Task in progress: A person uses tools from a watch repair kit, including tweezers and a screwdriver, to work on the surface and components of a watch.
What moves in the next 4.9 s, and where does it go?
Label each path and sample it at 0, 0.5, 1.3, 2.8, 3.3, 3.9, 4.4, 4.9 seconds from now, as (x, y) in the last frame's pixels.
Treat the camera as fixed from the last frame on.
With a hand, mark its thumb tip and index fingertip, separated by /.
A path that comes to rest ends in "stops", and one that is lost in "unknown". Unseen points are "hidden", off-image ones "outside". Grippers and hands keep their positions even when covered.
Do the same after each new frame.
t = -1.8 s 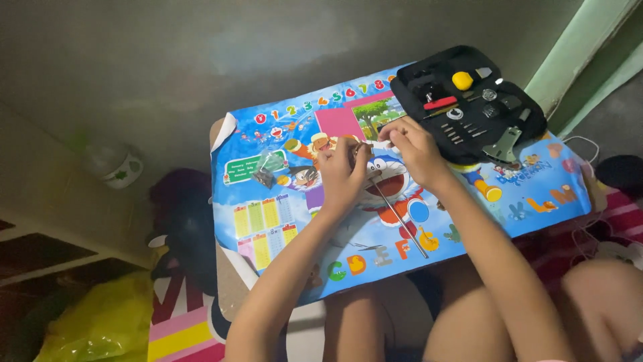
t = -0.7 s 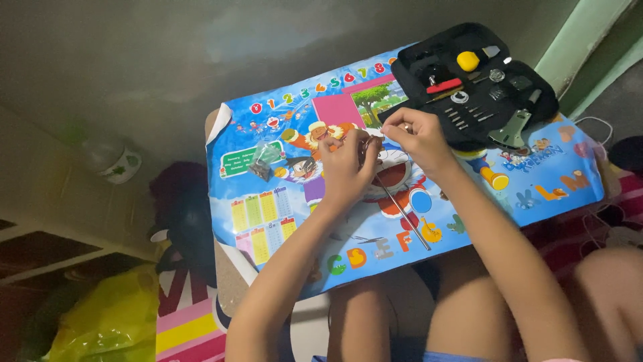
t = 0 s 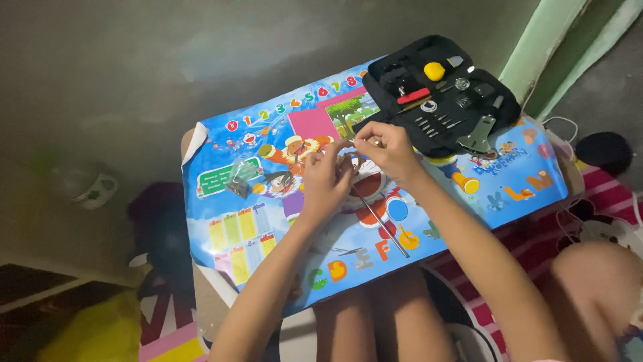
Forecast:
gold metal wristwatch: (347, 158) (352, 158) (348, 161) (333, 155) stops
left hand: (350, 160)/(350, 147) (348, 162)/(356, 153) (346, 162)/(351, 145) (330, 154)/(333, 129) (331, 153)/(333, 129) (330, 156)/(332, 134) (332, 156)/(335, 138) (330, 156)/(338, 141)
right hand: (354, 143)/(351, 144) (352, 142)/(350, 145) (377, 120)/(364, 129) (355, 158)/(346, 152) (355, 150)/(345, 144) (368, 142)/(358, 133) (363, 132)/(359, 137) (354, 139)/(348, 141)

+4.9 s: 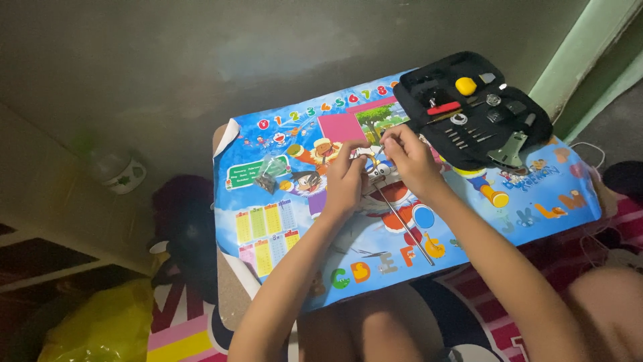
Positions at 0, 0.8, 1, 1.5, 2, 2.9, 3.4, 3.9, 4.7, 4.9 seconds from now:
gold metal wristwatch: (367, 161) (357, 163) (356, 164) (356, 164) (357, 164) (357, 160) (354, 164) (324, 157) (352, 203) (351, 199)
left hand: (362, 159)/(370, 145) (355, 160)/(363, 147) (353, 160)/(362, 147) (352, 159)/(361, 148) (350, 158)/(359, 147) (353, 156)/(361, 145) (349, 157)/(357, 146) (312, 153)/(319, 143) (346, 200)/(355, 200) (338, 201)/(353, 196)
right hand: (388, 143)/(381, 145) (378, 150)/(372, 155) stops

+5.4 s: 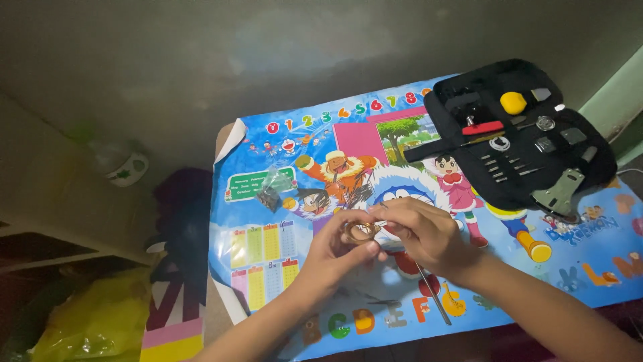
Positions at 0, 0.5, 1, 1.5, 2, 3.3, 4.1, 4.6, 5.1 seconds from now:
left hand: (376, 246)/(372, 223) (361, 234)/(361, 243) (359, 226)/(358, 244) (361, 226)/(357, 247) (364, 228)/(357, 249) (365, 231)/(360, 248) (367, 231)/(362, 254) stops
right hand: (387, 224)/(379, 213) (402, 257)/(389, 245) (397, 247)/(385, 241) (388, 248)/(384, 247) (391, 247)/(383, 247) (392, 251)/(383, 248) (390, 250)/(384, 249) (387, 254)/(380, 249) (385, 256)/(380, 253)

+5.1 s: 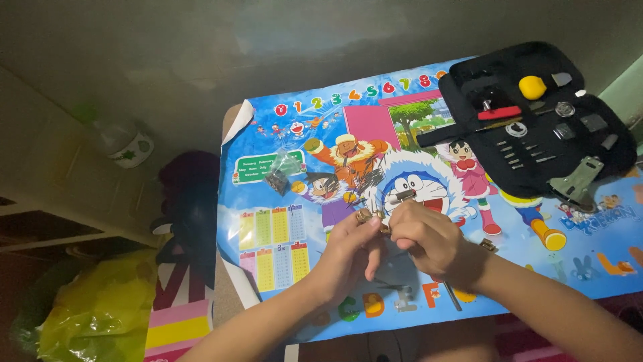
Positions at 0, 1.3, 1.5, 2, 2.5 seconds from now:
gold metal wristwatch: (372, 218) (378, 213) (396, 181) (381, 194) (384, 193)
left hand: (383, 219)/(374, 243) (385, 223)/(382, 205) (386, 224)/(375, 197) (388, 219)/(389, 219) (377, 218)/(381, 219)
right hand: (401, 244)/(394, 241) (389, 219)/(417, 222) (401, 195)/(434, 194) (386, 203)/(422, 196) (399, 194)/(429, 196)

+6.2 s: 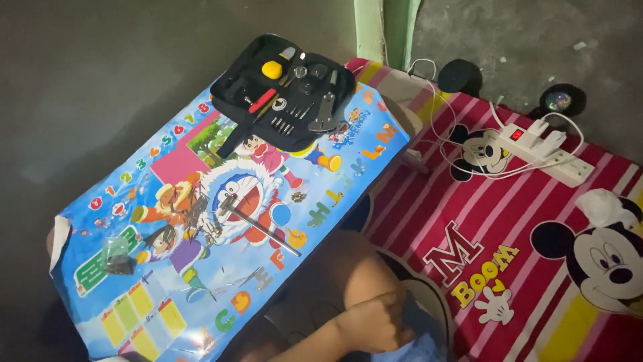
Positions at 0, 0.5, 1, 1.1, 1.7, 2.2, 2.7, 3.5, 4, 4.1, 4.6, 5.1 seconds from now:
gold metal wristwatch: hidden hidden (411, 157) (329, 176) (205, 197) (196, 212) (203, 212) hidden hidden hidden hidden hidden
left hand: (404, 334)/(408, 332) (400, 323)/(396, 329) (343, 344)/(335, 351) (328, 328)/(332, 331) (214, 227)/(221, 232) (213, 240)/(218, 249) (212, 232)/(223, 229) (209, 252)/(218, 258) (208, 244)/(217, 249) (205, 244)/(215, 248) (194, 238)/(205, 242) (207, 239)/(217, 245)

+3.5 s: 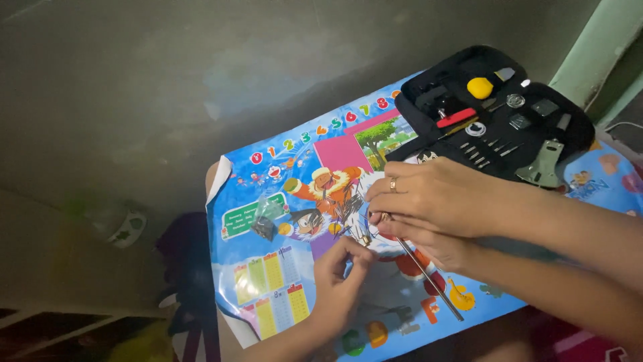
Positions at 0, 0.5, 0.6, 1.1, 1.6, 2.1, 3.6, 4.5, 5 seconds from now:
left hand: (363, 255)/(370, 266) (366, 246)/(371, 255) (362, 244)/(369, 253) (358, 235)/(364, 243) (369, 242)/(372, 251) (376, 250)/(377, 256) (377, 254)/(378, 261) (396, 257)/(395, 259) (398, 272)/(407, 246)
right hand: (379, 226)/(379, 219) (599, 136)/(596, 169) (523, 130)/(537, 157) (438, 168)/(435, 184) (418, 181)/(405, 191) (407, 201)/(404, 200) (388, 216)/(391, 209) (410, 184)/(406, 184) (439, 190)/(423, 194)

